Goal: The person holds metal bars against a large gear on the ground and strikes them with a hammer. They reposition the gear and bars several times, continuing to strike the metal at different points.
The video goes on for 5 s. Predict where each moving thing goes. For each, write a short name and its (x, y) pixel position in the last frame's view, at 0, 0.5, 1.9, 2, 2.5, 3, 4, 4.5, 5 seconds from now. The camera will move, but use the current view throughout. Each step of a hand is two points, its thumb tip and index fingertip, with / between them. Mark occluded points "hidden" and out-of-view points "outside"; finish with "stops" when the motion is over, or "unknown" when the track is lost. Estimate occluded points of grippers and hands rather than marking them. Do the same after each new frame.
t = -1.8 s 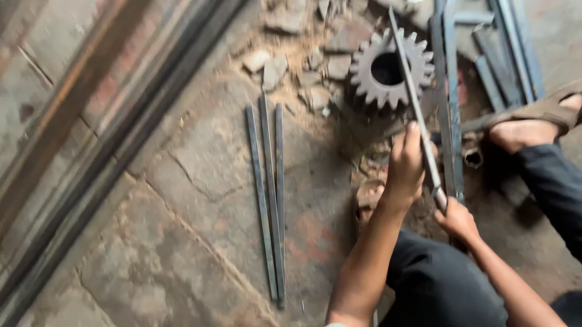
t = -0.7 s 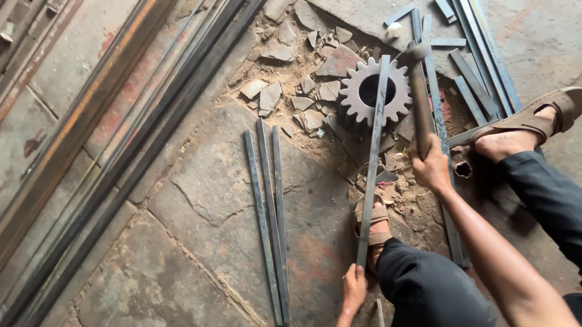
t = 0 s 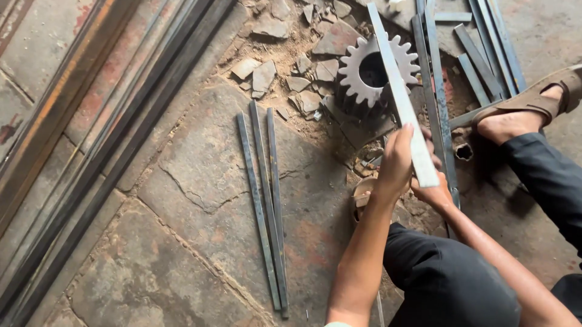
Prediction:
wooden-handled hammer: (420, 150) hidden (417, 181) (414, 183) (398, 198) (398, 198) (409, 183) (415, 219) (461, 100)
long flat steel bar: (398, 89) (394, 93) (331, 151) (311, 162) (270, 214) stops
long flat steel bar: (434, 123) (434, 123) (434, 123) (434, 123) (482, 88) (531, 122) (443, 103) (402, 118) (352, 114)
left hand: (408, 125)/(428, 135) (393, 113)/(423, 127) (328, 243)/(324, 250) (311, 243)/(307, 251) (324, 240)/(315, 232) (360, 205)/(360, 199) (393, 141)/(411, 151) (415, 119)/(433, 138) (348, 177)/(357, 194)
right hand: (407, 176)/(416, 167) (409, 183)/(418, 170) (426, 219)/(434, 213) (428, 222)/(435, 220) (438, 208)/(456, 196) (440, 209)/(441, 205) (405, 251)/(418, 234) (409, 236)/(421, 227) (450, 161)/(446, 148)

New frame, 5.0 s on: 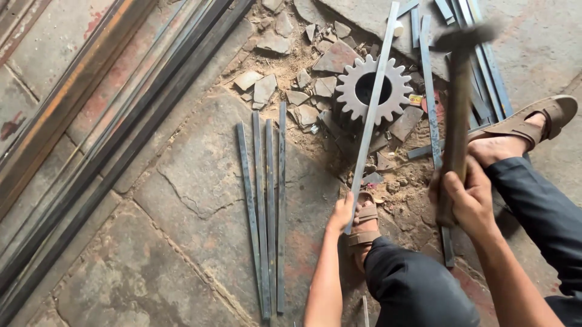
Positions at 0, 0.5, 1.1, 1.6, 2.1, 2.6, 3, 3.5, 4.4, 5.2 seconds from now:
wooden-handled hammer: (457, 123) (434, 68) (427, 92) (410, 136) (417, 170) (418, 135) (417, 111) (433, 103) (425, 138) (426, 171)
long flat steel bar: (372, 118) (373, 111) (369, 150) (379, 128) (411, 89) (373, 94) (379, 82) (373, 112) (368, 120) (408, 100)
left hand: (350, 192)/(358, 208) (352, 201)/(355, 210) (350, 237)/(353, 254) (372, 204)/(375, 201) (418, 132)/(427, 136) (356, 187)/(353, 172) (352, 178)/(347, 181) (344, 206)/(339, 208) (351, 208)/(351, 209) (412, 132)/(427, 141)
right hand: (449, 174)/(444, 163) (421, 120)/(423, 122) (414, 138)/(421, 135) (411, 171)/(425, 174) (412, 185)/(420, 189) (424, 171)/(425, 180) (412, 152)/(421, 149) (424, 143)/(436, 139) (422, 176)/(430, 181) (421, 191)/(430, 197)

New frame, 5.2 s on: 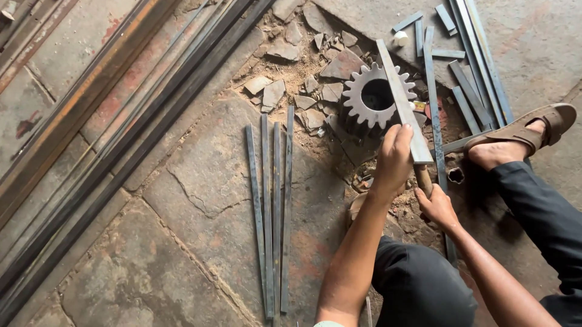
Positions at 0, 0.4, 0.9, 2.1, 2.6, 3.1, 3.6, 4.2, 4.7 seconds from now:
wooden-handled hammer: (421, 173) (421, 143) (448, 76) (418, 173) (422, 138) (407, 108) (420, 104) (409, 153) (412, 143)
long flat steel bar: (401, 100) (376, 117) (367, 174) (400, 93) (378, 116) (375, 97) (379, 111) (399, 89) (387, 103)
left hand: (404, 127)/(418, 136) (368, 188)/(371, 188) (347, 265)/(350, 276) (403, 120)/(418, 133) (373, 174)/(378, 184) (360, 184)/(360, 190) (365, 199)/(365, 205) (402, 122)/(414, 135) (393, 149)/(398, 164)
right hand: (416, 189)/(425, 196) (417, 173)/(425, 178) (423, 128)/(433, 124) (410, 188)/(418, 186) (425, 170)/(427, 178) (412, 146)/(421, 144) (415, 145)/(430, 143) (407, 180)/(419, 181) (411, 176)/(420, 180)

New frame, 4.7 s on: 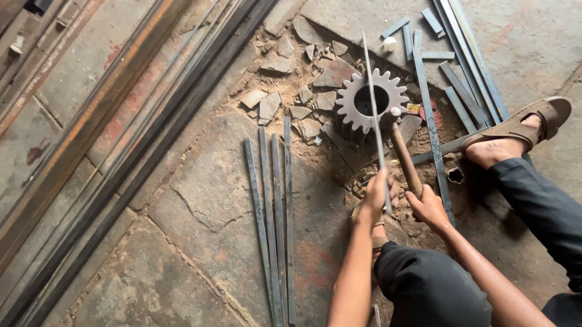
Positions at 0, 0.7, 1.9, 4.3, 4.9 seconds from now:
wooden-handled hammer: (406, 159) (410, 143) (413, 158) (419, 223) (409, 217)
long flat steel bar: (376, 123) (369, 126) (385, 111) (347, 173) (373, 157)
left hand: (385, 168)/(390, 183) (367, 213)/(368, 219) (394, 143)/(400, 162) (340, 260)/(322, 254) (381, 210)/(391, 213)
right hand: (407, 193)/(416, 196) (409, 179)/(423, 177) (413, 194)/(428, 194) (378, 175)/(381, 168) (408, 249)/(423, 240)

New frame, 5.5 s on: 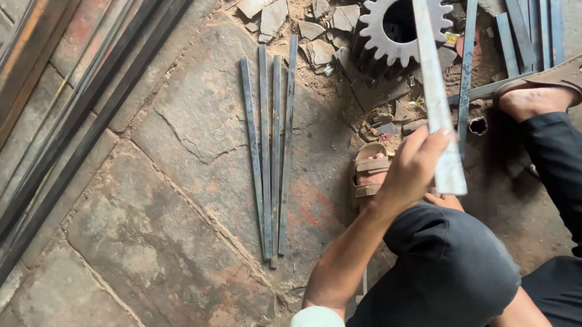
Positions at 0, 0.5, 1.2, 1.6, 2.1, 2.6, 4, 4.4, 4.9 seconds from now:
wooden-handled hammer: (445, 133) (474, 90) (504, 24) (438, 91) (430, 111) (423, 107) (460, 83) (451, 91) (446, 111)
long flat steel bar: (434, 82) (401, 64) (373, 75) (415, 59) (418, 28) (409, 50) (401, 52) (408, 110) (406, 104)
left hand: (440, 133)/(451, 143) (359, 177)/(359, 190) (350, 172)/(354, 192) (384, 135)/(396, 139) (417, 81)/(433, 85) (401, 120)/(412, 121) (359, 161)/(364, 162) (417, 165)/(423, 159) (430, 137)/(444, 143)
right hand: (423, 192)/(435, 193) (459, 142)/(459, 139) (460, 81)/(469, 83) (427, 134)/(445, 133) (420, 147)/(438, 145) (414, 149)/(430, 147) (444, 118)/(456, 127) (444, 128)/(459, 135) (463, 142)/(476, 138)

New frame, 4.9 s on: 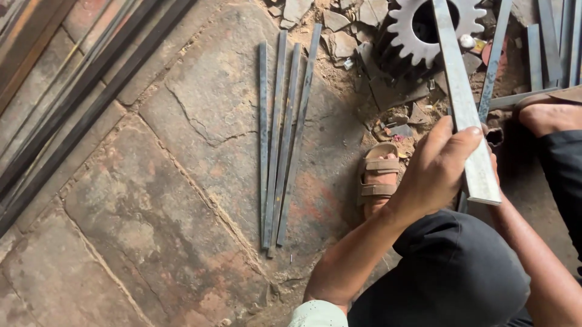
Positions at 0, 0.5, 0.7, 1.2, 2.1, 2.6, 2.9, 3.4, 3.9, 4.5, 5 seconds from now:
wooden-handled hammer: (479, 114) (487, 103) (490, 99) (502, 83) (504, 133) (509, 170) (509, 170) (509, 170) (487, 166) (449, 172) (456, 167)
long flat steel bar: (459, 91) (472, 92) (461, 91) (446, 63) (449, 75) (303, 134) (310, 143) stops
long flat steel bar: (491, 73) (491, 73) (491, 73) (491, 73) (491, 73) (491, 73) (521, 87) (573, 27) (467, 39) (512, 11) (483, 41)
left hand: (471, 131)/(483, 140) (463, 121)/(492, 135) (456, 121)/(485, 133) (375, 183)/(365, 189) (362, 181)/(353, 184) (282, 207)/(271, 202) (311, 195)/(305, 187) (399, 142)/(401, 136) (417, 106)/(419, 117) (490, 43)/(502, 61) (451, 103)/(455, 110)
right hand: (486, 151)/(501, 147) (466, 123)/(479, 120) (477, 130)/(479, 132) (463, 135)/(469, 147) (448, 165)/(458, 166) (458, 176)/(471, 181) (446, 191)/(463, 188) (461, 152)/(469, 149) (443, 163)/(457, 152) (432, 203)/(450, 186) (438, 190)/(442, 192)

